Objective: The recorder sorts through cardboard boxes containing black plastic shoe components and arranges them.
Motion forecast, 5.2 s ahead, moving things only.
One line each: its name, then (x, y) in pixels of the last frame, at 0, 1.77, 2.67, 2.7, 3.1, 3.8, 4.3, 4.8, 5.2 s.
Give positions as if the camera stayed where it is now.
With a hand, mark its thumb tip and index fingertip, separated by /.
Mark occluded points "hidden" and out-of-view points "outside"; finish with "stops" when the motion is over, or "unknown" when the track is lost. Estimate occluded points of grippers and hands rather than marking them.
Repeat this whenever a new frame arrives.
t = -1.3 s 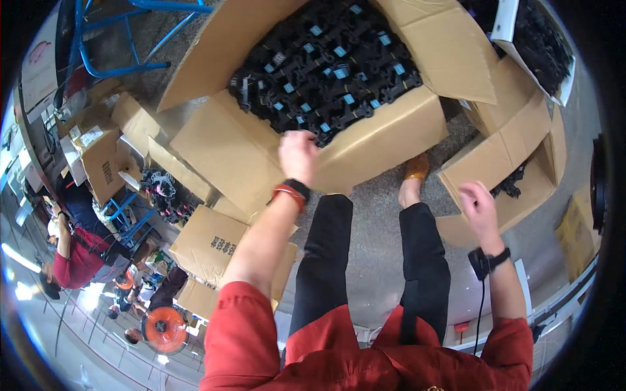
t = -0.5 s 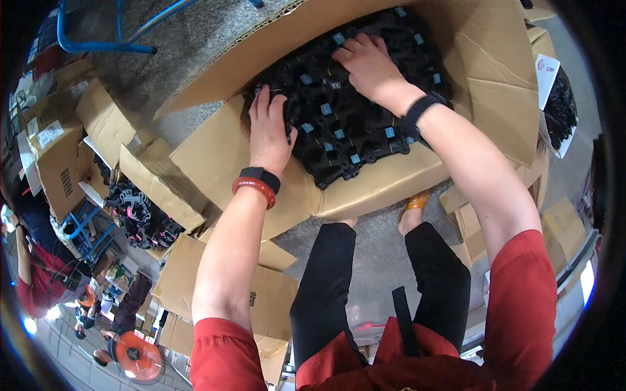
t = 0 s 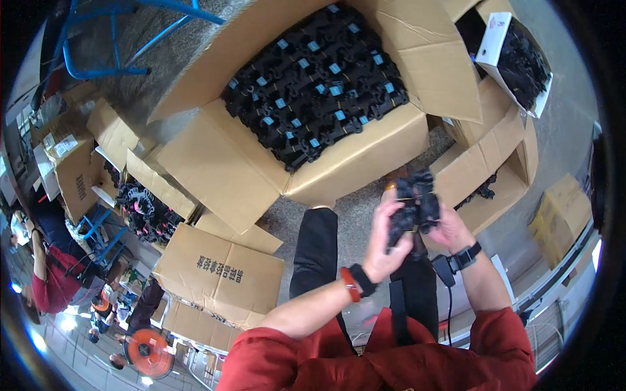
cardboard box of stacked black parts with blue tags: (313, 98) (313, 98) (313, 98) (313, 98) (313, 98) (313, 98) (313, 98) (319, 101) (295, 118)
bundle of black plastic parts: (413, 205) (381, 82) (369, 68) (369, 68) (377, 82) (378, 82) hidden hidden hidden
left hand: (404, 232)/(399, 202) (327, 186)/(330, 162) (318, 185)/(325, 163) (318, 184)/(325, 163) (310, 191)/(319, 170) (312, 190)/(320, 168) (209, 180)/(168, 177) (226, 175)/(225, 173) (189, 194)/(192, 186)
right hand: (427, 215)/(414, 189) (379, 103)/(369, 81) (364, 101)/(362, 72) (362, 101)/(361, 73) (363, 114)/(363, 85) (360, 110)/(366, 84) (450, 104)/(479, 71) (425, 121)/(426, 97) (423, 142)/(419, 127)

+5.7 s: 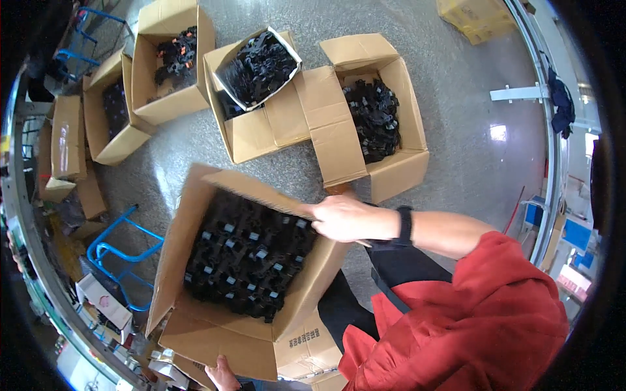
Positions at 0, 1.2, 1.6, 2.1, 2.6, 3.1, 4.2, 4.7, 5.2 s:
cardboard box of stacked black parts with blue tags: (246, 262) (499, 114) (491, 57) outside outside (267, 3) outside stops
cardboard box of loose black parts with grey tags: (370, 119) (370, 119) (370, 119) (370, 119) (370, 119) (370, 119) (379, 128) (420, 185) (291, 255)
left hand: (231, 360)/(223, 353) (512, 127)/(503, 128) (501, 45)/(492, 43) outside outside (281, 11)/(271, 19) (403, 174)/(395, 181) (447, 230)/(436, 236) (333, 316)/(314, 317)
right hand: (318, 225)/(302, 209) (562, 125)/(556, 120) (541, 59)/(535, 55) outside outside outside (376, 71)/(365, 72) (403, 115)/(385, 110) (309, 156)/(296, 148)

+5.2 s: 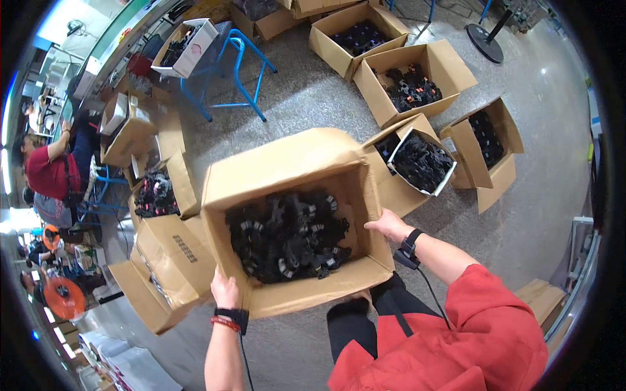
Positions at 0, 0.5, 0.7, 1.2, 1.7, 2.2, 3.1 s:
cardboard box of loose black parts with grey tags: (293, 230) (282, 111) (304, 105) (309, 105) (309, 90) (342, 122) (179, 178)
left hand: (230, 278)/(225, 261) (220, 109)/(221, 98) (248, 105)/(232, 83) (281, 153)/(275, 150) (280, 144)/(279, 140) (305, 146)/(287, 145) (182, 298)/(186, 300)
right hand: (368, 224)/(369, 211) (349, 168)/(351, 165) (347, 155)/(351, 154) (335, 146)/(337, 148) (366, 118)/(363, 108) (403, 132)/(406, 132) (175, 223)/(173, 222)

